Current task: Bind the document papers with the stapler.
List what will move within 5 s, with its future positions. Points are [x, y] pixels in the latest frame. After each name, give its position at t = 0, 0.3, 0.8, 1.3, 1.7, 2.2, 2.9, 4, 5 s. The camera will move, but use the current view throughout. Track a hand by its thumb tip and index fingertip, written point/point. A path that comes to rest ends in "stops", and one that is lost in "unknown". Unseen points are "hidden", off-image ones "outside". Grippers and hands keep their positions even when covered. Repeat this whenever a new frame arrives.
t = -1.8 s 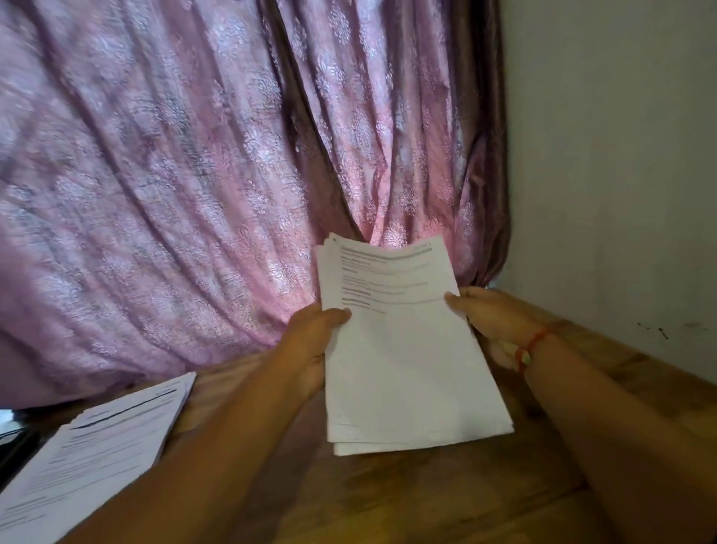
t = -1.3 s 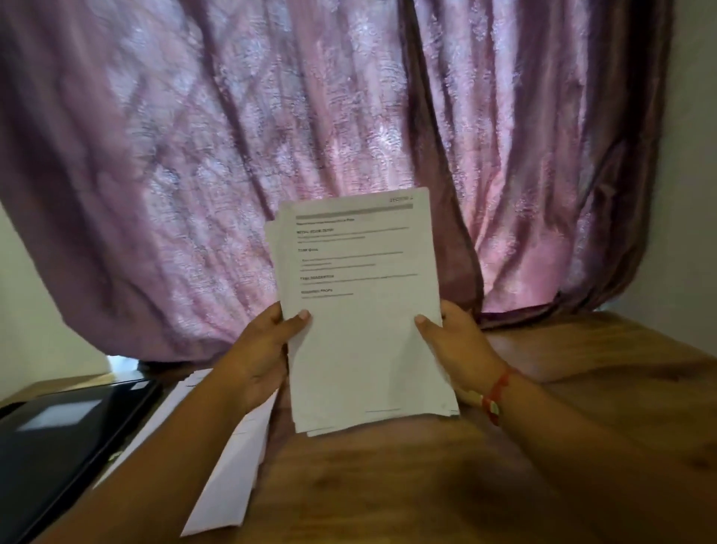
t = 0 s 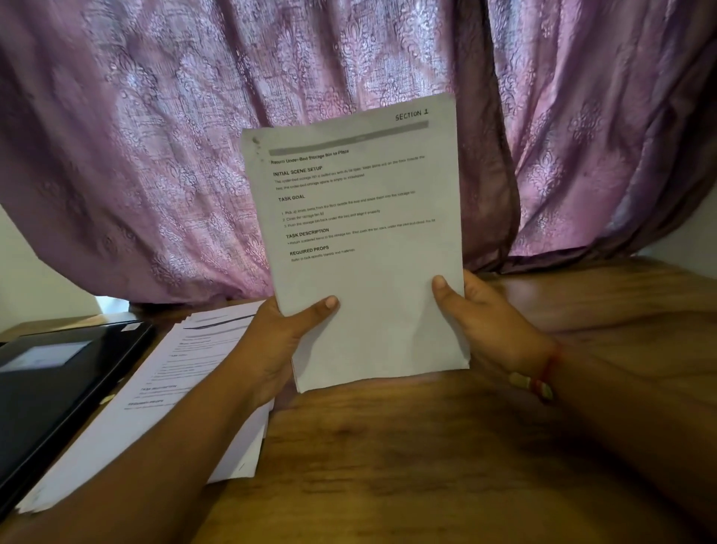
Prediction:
white document stack marked Section 1: [364, 247] [366, 251] [364, 248] [361, 248] [365, 248] [367, 254] [374, 250] [374, 257] [370, 321]
left hand: [334, 301]/[328, 278] [334, 311]/[330, 290] [337, 320]/[333, 298] [339, 322]/[329, 302] [338, 327]/[332, 303] [343, 335]/[337, 309] [334, 321]/[343, 308] [381, 345]/[385, 341] [376, 333]/[376, 318]
right hand: [436, 278]/[416, 265] [433, 292]/[416, 278] [432, 297]/[411, 288] [428, 302]/[415, 293] [431, 303]/[415, 295] [429, 307]/[414, 295] [437, 297]/[421, 293] [433, 302]/[412, 305] [415, 322]/[399, 338]

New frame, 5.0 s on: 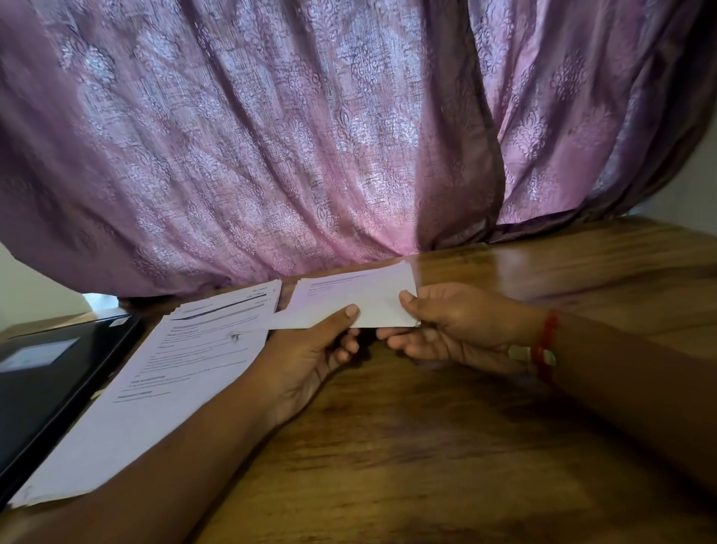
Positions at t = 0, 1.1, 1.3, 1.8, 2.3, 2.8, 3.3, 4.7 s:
left hand: [356, 309]/[356, 295] [360, 310]/[361, 300] [363, 311]/[365, 304] [366, 313]/[373, 307] [362, 309]/[370, 300] [366, 311]/[375, 307] [365, 308]/[382, 316] [369, 315]/[380, 341]
right hand: [395, 296]/[380, 313] [390, 313]/[394, 337] [387, 314]/[398, 340] [385, 302]/[388, 336] [382, 308]/[391, 340] [380, 314]/[387, 341] [381, 313]/[391, 338] [378, 315]/[383, 342]

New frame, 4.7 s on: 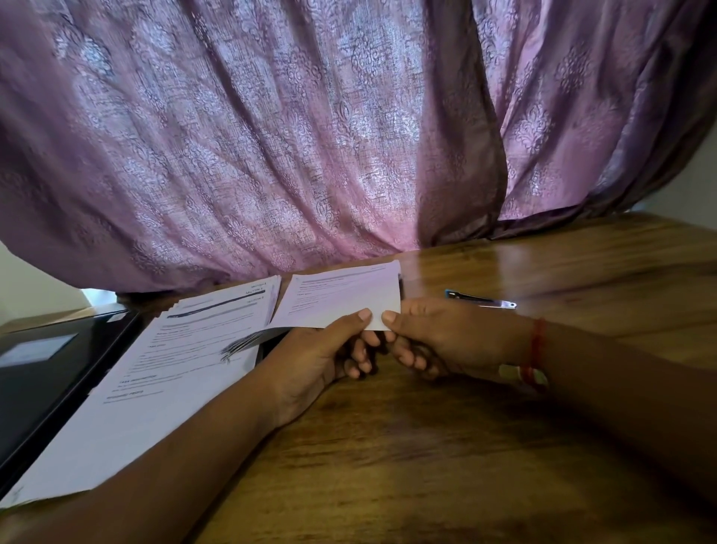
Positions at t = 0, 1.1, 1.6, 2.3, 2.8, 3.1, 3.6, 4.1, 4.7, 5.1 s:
small metal stapler with blue tip: [481, 301] [481, 301] [481, 301] [481, 301] [450, 311] [428, 329] [421, 330] [425, 319] [425, 315] [422, 331]
left hand: [369, 311]/[380, 338] [370, 310]/[379, 335] [368, 307]/[377, 333] [365, 306]/[375, 328] [362, 304]/[371, 328] stops
right hand: [378, 312]/[382, 339] [378, 304]/[391, 338] [382, 311]/[389, 335] [440, 282]/[466, 280] [425, 301]/[461, 318] [412, 309]/[410, 343] [405, 308]/[400, 342] [405, 295]/[401, 331] [404, 291]/[399, 323] [401, 309]/[404, 339]

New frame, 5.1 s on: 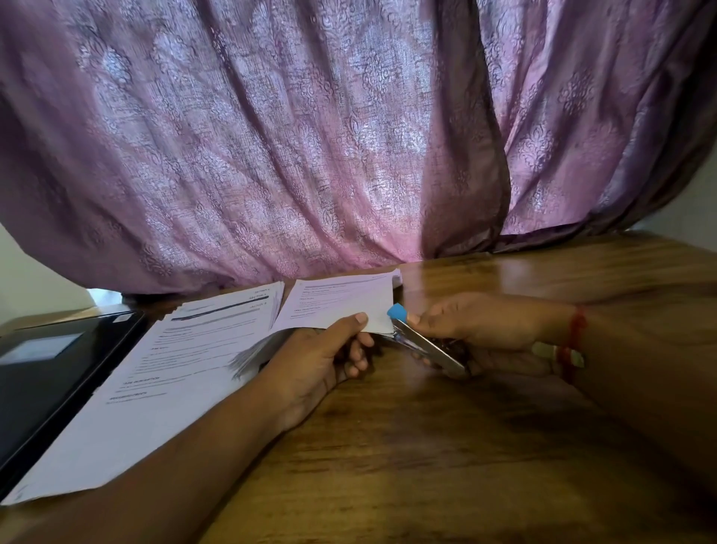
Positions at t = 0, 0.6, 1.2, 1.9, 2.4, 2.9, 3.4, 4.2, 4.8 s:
small metal stapler with blue tip: [427, 342] [394, 362] [395, 356] [399, 348] [409, 339] [415, 342] [414, 344] [414, 345] [445, 325]
right hand: [405, 319]/[408, 349] [380, 348]/[377, 358] [377, 339]/[375, 350] [384, 321]/[381, 347] [387, 318]/[386, 336] [387, 308]/[389, 338] [383, 311]/[376, 342] [382, 317]/[386, 348] [426, 340]/[442, 336]

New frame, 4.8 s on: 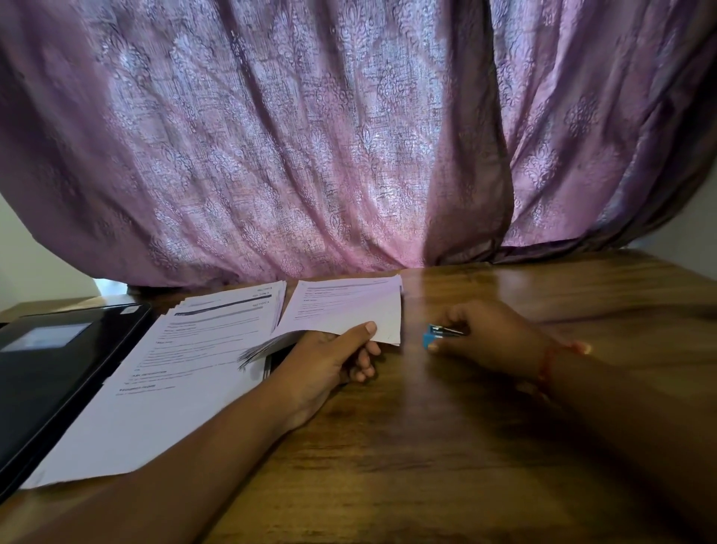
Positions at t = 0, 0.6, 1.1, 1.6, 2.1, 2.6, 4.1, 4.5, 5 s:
white document stack marked Section 1: [341, 308] [343, 314] [357, 315] [311, 306] [211, 406] [221, 394] stops
small metal stapler with blue tip: [446, 335] hidden hidden [464, 347] [464, 347] [464, 347] [278, 288] [156, 280] [141, 291]
left hand: [373, 325]/[380, 347] [381, 329]/[392, 351] [275, 302]/[282, 300] [207, 337]/[212, 318] [81, 428]/[82, 405] [114, 418]/[106, 407] [193, 332]/[179, 303] [133, 321]/[117, 311] [128, 318]/[112, 299]
right hand: [427, 348]/[441, 345] [393, 298]/[421, 335] [411, 328]/[417, 330] [357, 331]/[353, 289] [224, 446]/[226, 432] [240, 422]/[245, 413] [263, 291]/[277, 289] [159, 284]/[171, 271] [154, 293]/[150, 281]

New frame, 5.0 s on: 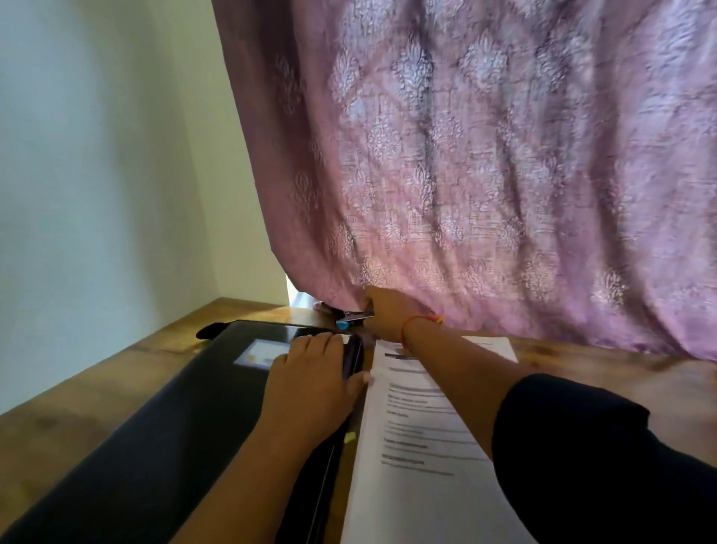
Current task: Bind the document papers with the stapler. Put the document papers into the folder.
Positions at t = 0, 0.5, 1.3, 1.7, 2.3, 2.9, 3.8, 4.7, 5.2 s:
white document stack marked Section 1: [431, 471] [431, 471] [452, 482] [505, 500] outside outside outside stops
white document stack with dark header stripe: [476, 350] [476, 350] [461, 363] [496, 364] outside outside outside stops
black zippered folder with white label: [202, 449] [202, 449] [202, 449] [202, 449] [202, 449] [202, 449] [202, 449] [266, 461] [559, 520]
left hand: [370, 363]/[346, 332] [368, 372]/[345, 347] [426, 437]/[397, 402] [446, 434]/[422, 409] outside outside [295, 398]/[260, 376] [211, 396]/[180, 396] [475, 409]/[437, 390]
right hand: [367, 325]/[365, 310] [362, 329]/[358, 320] [541, 464]/[541, 440] [606, 464]/[582, 449] outside outside [391, 428]/[416, 463] [358, 438]/[365, 428] [663, 509]/[671, 537]

